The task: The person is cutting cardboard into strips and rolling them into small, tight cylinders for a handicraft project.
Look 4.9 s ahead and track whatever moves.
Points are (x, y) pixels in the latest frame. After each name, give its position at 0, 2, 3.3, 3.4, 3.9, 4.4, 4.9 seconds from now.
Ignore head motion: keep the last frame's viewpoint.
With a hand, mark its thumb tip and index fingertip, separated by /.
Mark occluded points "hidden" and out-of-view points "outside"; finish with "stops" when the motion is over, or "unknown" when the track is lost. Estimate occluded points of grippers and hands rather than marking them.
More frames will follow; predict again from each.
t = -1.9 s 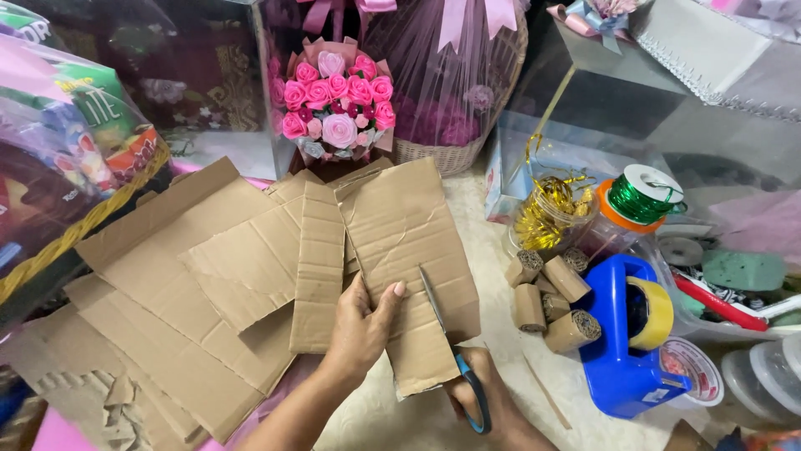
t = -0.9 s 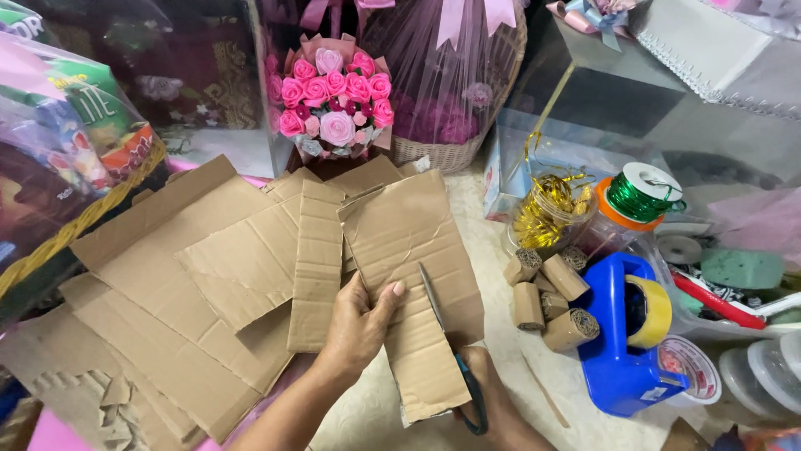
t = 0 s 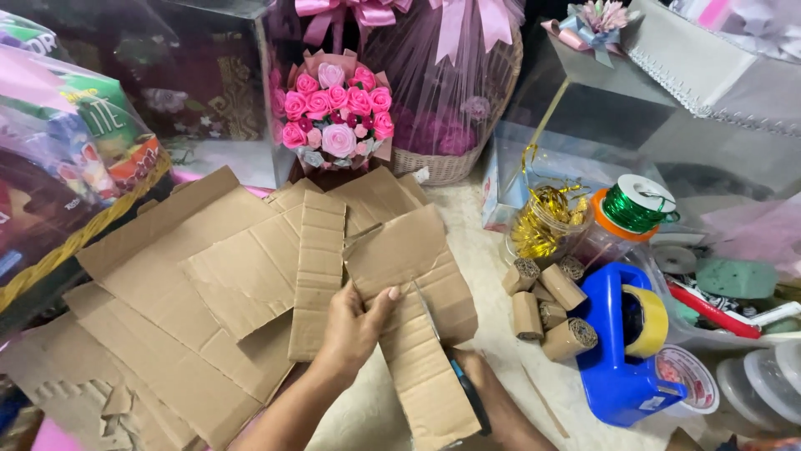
blue-handled scissors: (453, 363) (450, 329) (420, 319) (417, 316) (403, 290) (450, 228) (434, 223)
long cardboard strip with black tape: (411, 326) (422, 351) (404, 356) (400, 354) (392, 353) (405, 373) (409, 369)
left hand: (396, 286)/(391, 275) (406, 286)/(410, 275) (390, 283)/(394, 285) (385, 279)/(386, 287) (371, 269)/(363, 285) (388, 298)/(390, 307) (398, 296)/(410, 298)
right hand: (434, 373)/(441, 383) (441, 443)/(458, 445) (422, 335)/(441, 339) (416, 330)/(431, 331) (412, 316)/(418, 318) (427, 232)/(463, 247) (417, 228)/(462, 217)

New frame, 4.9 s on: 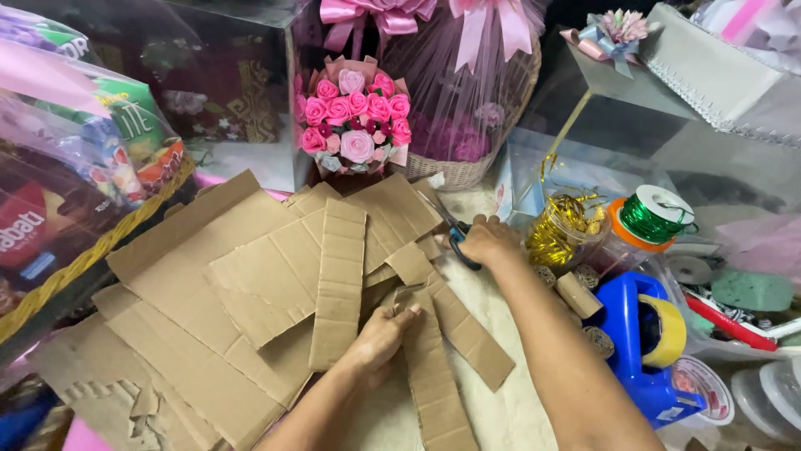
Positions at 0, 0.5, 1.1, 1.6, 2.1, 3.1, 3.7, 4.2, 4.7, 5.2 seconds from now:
blue-handled scissors: (456, 231) (455, 237) (454, 257) (463, 262) (477, 269) stops
long cardboard strip with black tape: (431, 376) (422, 373) (407, 366) (409, 365) (376, 318) (488, 394) (457, 421) (447, 417) (446, 417) (445, 410)
short plain cardboard strip: (453, 316) (453, 316) (453, 316) (452, 292) (473, 262) (451, 259) stops
creased plain cardboard strip: (338, 284) (338, 284) (355, 291) (352, 289) (334, 258) (363, 271) stops
black tape scrap with cardboard backing: hidden hidden hidden hidden hidden (454, 340) (443, 360) (438, 361) stops
left hand: (420, 303)/(431, 305) (414, 295)/(425, 305) (386, 271)/(394, 289) (396, 272)/(396, 295) (341, 249)/(350, 250) (492, 414)/(533, 423) outside outside outside outside
right hand: (436, 235)/(479, 224) (458, 243)/(479, 217) (441, 277)/(453, 236) (432, 251)/(437, 246) (479, 280)/(464, 262) (534, 346)/(515, 333) outside outside outside outside

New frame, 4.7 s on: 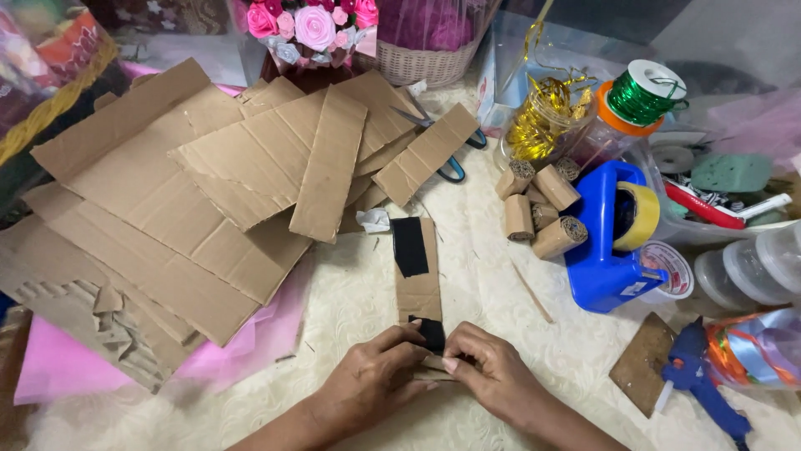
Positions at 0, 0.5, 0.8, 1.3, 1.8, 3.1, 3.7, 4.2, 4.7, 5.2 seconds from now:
long cardboard strip with black tape: (419, 298) (418, 292) (418, 290) (421, 295) (422, 300) (400, 317) (385, 342) (388, 330) (424, 335) (382, 320)
black tape scrap with cardboard backing: (409, 246) (408, 243) (409, 243) (410, 241) (441, 232) (418, 252) (427, 283) (427, 262) (445, 299) (652, 272)
left hand: (433, 380)/(428, 356) (431, 371)/(428, 360) (430, 360)/(417, 361) (414, 293)/(384, 251) (426, 299)/(425, 280) (414, 303)/(422, 297) (411, 312)/(397, 330) (412, 316)/(390, 315) (424, 339)/(411, 353) (385, 321)/(366, 333)
right hand: (444, 359)/(450, 369) (445, 373)/(440, 369) (435, 359)/(444, 371) (455, 374)/(449, 369) (429, 287)/(439, 283) (405, 290)/(426, 293) (432, 296)/(445, 310) (410, 297)/(439, 309) (444, 331)/(478, 337) (661, 277)/(652, 255)

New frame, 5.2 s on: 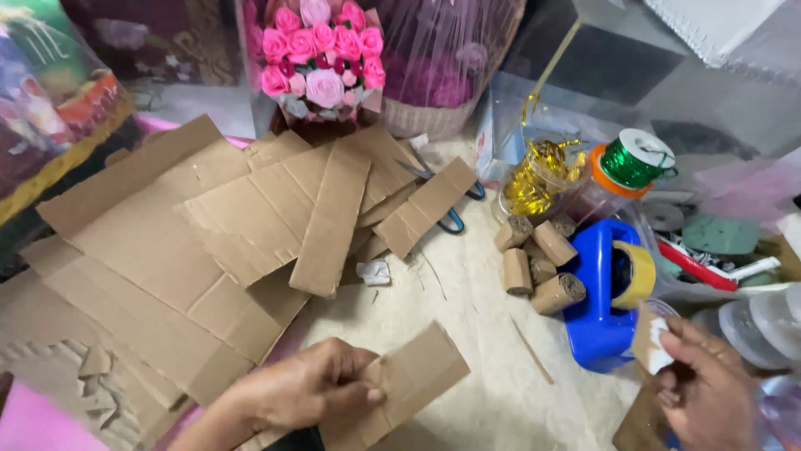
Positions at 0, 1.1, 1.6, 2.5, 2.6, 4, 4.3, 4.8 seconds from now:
long cardboard strip with black tape: (382, 395) (411, 341) (406, 343) (324, 293) (326, 292) (359, 307) stops
black tape scrap with cardboard backing: (652, 338) (479, 384) (457, 256) (368, 267) (377, 264) (575, 366) (526, 404) (533, 417)
left hand: (385, 396)/(365, 409) (476, 401)/(465, 337) (390, 310)/(367, 243) (320, 260)/(281, 195) (320, 263)/(284, 199) (368, 336)/(364, 281) (514, 412)/(521, 348) (536, 392)/(556, 363)
right hand: (662, 343)/(650, 320) (499, 382)/(497, 379) (477, 273)/(463, 253) (396, 298)/(371, 289) (403, 289)/(378, 279) (587, 388)/(576, 351) (548, 405)/(540, 384) (519, 434)/(553, 364)

